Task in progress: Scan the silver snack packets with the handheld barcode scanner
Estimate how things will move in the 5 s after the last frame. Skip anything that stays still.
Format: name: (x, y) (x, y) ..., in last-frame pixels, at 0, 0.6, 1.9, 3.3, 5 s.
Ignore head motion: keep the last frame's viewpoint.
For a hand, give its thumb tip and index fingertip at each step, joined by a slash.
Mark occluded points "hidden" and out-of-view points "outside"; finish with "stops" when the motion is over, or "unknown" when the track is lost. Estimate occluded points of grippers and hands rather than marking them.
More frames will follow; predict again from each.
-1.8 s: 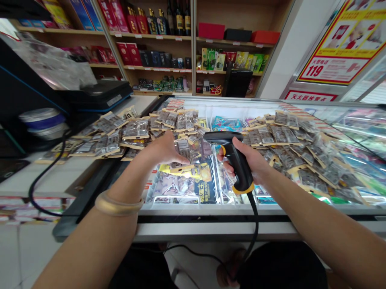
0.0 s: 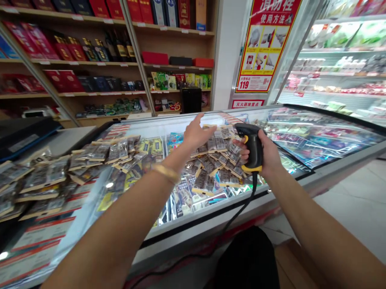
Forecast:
black and yellow barcode scanner: (253, 146) (248, 146) (168, 174) (155, 189) (238, 144)
silver snack packet: (216, 140) (203, 148) (203, 148) (203, 148) hidden
silver snack packet: hidden hidden (137, 155) (112, 172) (204, 138)
left hand: (215, 131)/(206, 120) (191, 140)/(188, 129) (144, 152)/(144, 146) (109, 159)/(107, 155) (207, 124)/(192, 113)
right hand: (257, 128)/(244, 142) (252, 128)/(239, 139) (162, 155)/(155, 170) (141, 173)/(147, 191) (241, 125)/(229, 139)

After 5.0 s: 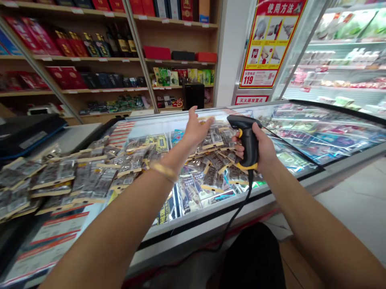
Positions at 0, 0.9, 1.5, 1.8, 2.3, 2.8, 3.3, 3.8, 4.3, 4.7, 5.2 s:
black and yellow barcode scanner: (247, 140) (241, 140) (176, 170) (174, 173) (173, 178) (176, 171) (262, 139) (260, 146) (237, 142) (179, 165) (178, 173)
silver snack packet: (212, 135) (217, 146) stops
silver snack packet: hidden hidden (133, 164) (121, 155) (124, 159) (121, 157) (207, 122) (237, 135) (230, 138) (223, 141) (223, 141)
left hand: (215, 121)/(199, 109) (193, 146)/(183, 127) (144, 159)/(130, 161) (134, 152)/(132, 153) (134, 152)/(134, 153) (131, 149)/(128, 149) (206, 117)/(201, 114) (234, 145)/(230, 132) (164, 139)/(160, 128) (115, 158)/(111, 154) (117, 194)/(111, 170)
right hand: (251, 122)/(238, 136) (245, 118)/(232, 134) (168, 150)/(167, 168) (167, 155)/(166, 173) (162, 162)/(166, 181) (167, 154)/(169, 172) (270, 118)/(253, 133) (266, 130)/(254, 141) (242, 118)/(225, 135) (172, 142)/(165, 159) (169, 153)/(165, 170)

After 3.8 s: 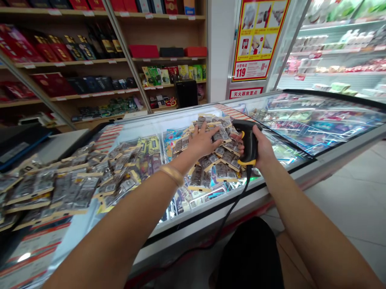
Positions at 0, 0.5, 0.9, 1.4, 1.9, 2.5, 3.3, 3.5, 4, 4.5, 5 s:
black and yellow barcode scanner: (248, 140) (218, 139) (161, 167) (161, 176) (159, 178) (152, 190) (222, 136) (240, 133) (239, 136) (180, 150) (149, 181)
silver snack packet: (222, 131) (214, 135) (206, 139) (206, 139) (206, 139) (206, 139) hidden hidden hidden hidden hidden
silver snack packet: hidden hidden (87, 194) (84, 193) (77, 176) (101, 176) (170, 133) (208, 130) (209, 129) (205, 133) (201, 137)
left hand: (223, 141)/(218, 128) (147, 141)/(143, 129) (98, 165)/(95, 161) (103, 201)/(96, 177) (90, 160)/(85, 159) (107, 160)/(110, 156) (174, 116)/(172, 121) (204, 121)/(193, 115) (211, 136)/(201, 122) (116, 148)/(115, 141) (116, 184)/(104, 166)
right hand: (253, 123)/(242, 136) (219, 113)/(206, 132) (152, 144)/(146, 162) (149, 156)/(148, 173) (146, 158)/(147, 176) (136, 174)/(144, 194) (227, 109)/(213, 130) (245, 111)/(232, 128) (242, 116)/(231, 130) (175, 125)/(167, 144) (137, 161)/(137, 181)

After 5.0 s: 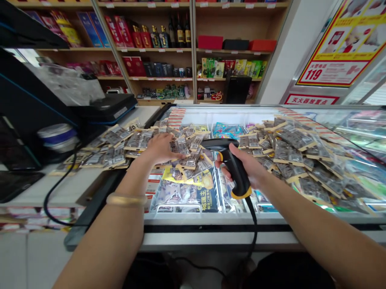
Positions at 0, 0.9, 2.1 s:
black and yellow barcode scanner: (233, 165) (235, 169) (244, 161)
silver snack packet: (177, 146) (186, 139) (199, 137)
left hand: (185, 157)/(175, 138) (188, 136)/(182, 130) (202, 131)/(197, 127)
right hand: (227, 142)/(220, 161) (229, 145)/(220, 164) (242, 133)/(232, 155)

